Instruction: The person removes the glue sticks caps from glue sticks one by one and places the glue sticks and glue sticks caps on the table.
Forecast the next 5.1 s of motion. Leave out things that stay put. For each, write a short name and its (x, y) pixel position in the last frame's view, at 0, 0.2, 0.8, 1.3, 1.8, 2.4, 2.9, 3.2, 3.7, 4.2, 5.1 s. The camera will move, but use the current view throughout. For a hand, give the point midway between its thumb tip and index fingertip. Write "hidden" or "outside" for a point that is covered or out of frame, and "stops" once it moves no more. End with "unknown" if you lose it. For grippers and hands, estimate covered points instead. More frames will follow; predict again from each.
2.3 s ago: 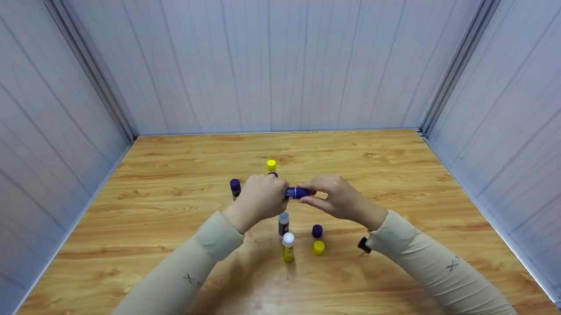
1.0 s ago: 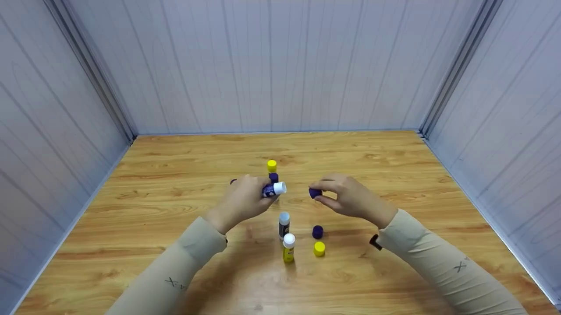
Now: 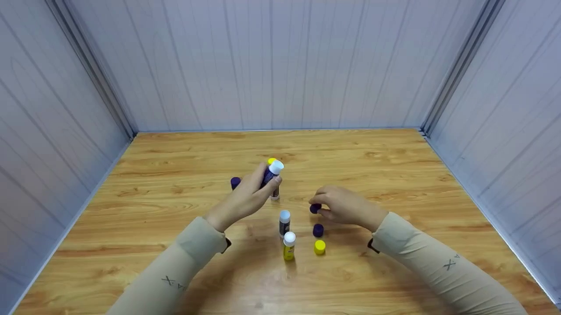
dark blue glue stick: (270, 176) (271, 174) (272, 175) (274, 174) (279, 182) (282, 197) (283, 204) stops
left hand: (276, 177) (276, 176) (276, 174) (278, 174) (282, 184) (283, 196) (281, 203) (281, 204) (281, 205) (273, 203) (272, 186)

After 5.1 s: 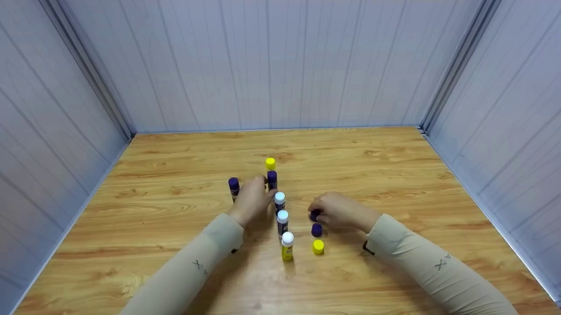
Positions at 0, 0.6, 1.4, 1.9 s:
dark blue glue stick: (273, 186) (272, 186) (271, 183) (264, 173)
dark blue glue stick cap: (272, 176) (271, 175) (274, 172) (269, 159)
left hand: (270, 186) (271, 186) (273, 180) (267, 171)
right hand: (310, 216) (310, 215) (310, 212) (311, 198)

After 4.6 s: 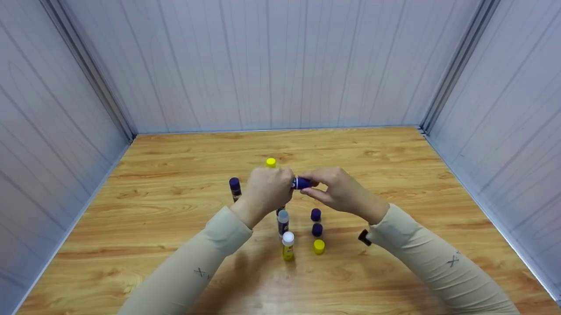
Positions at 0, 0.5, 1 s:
dark blue glue stick: (294, 184) (288, 182) (277, 174)
dark blue glue stick cap: (303, 183) (307, 183) (314, 181)
left hand: (282, 182) (275, 183) (266, 174)
right hand: (296, 184) (302, 184) (309, 182)

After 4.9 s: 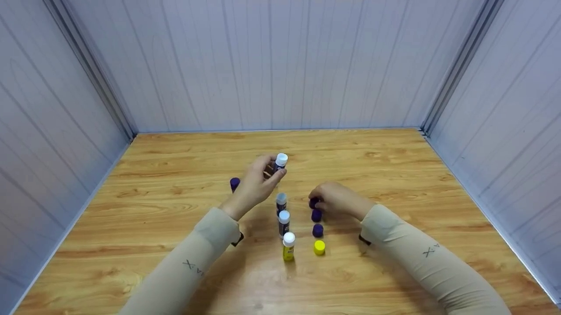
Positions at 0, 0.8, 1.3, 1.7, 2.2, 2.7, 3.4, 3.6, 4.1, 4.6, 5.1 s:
dark blue glue stick: (279, 168) (277, 181) (278, 187) stops
left hand: (282, 166) (279, 180) (278, 186) (278, 188) (278, 190) (268, 176) (250, 170) (244, 174) (236, 193) (237, 194) (238, 185)

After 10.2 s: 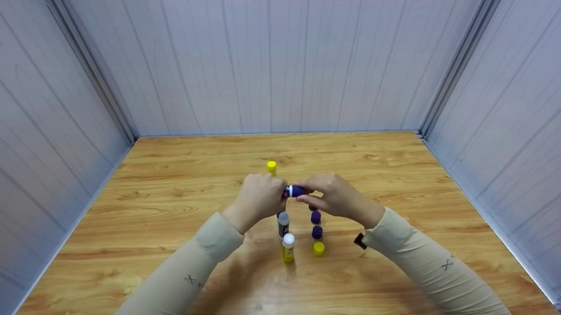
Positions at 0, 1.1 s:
dark blue glue stick: (287, 192) (259, 180)
dark blue glue stick cap: (298, 191) (317, 175)
left hand: (277, 193) (253, 183)
right hand: (293, 192) (311, 176)

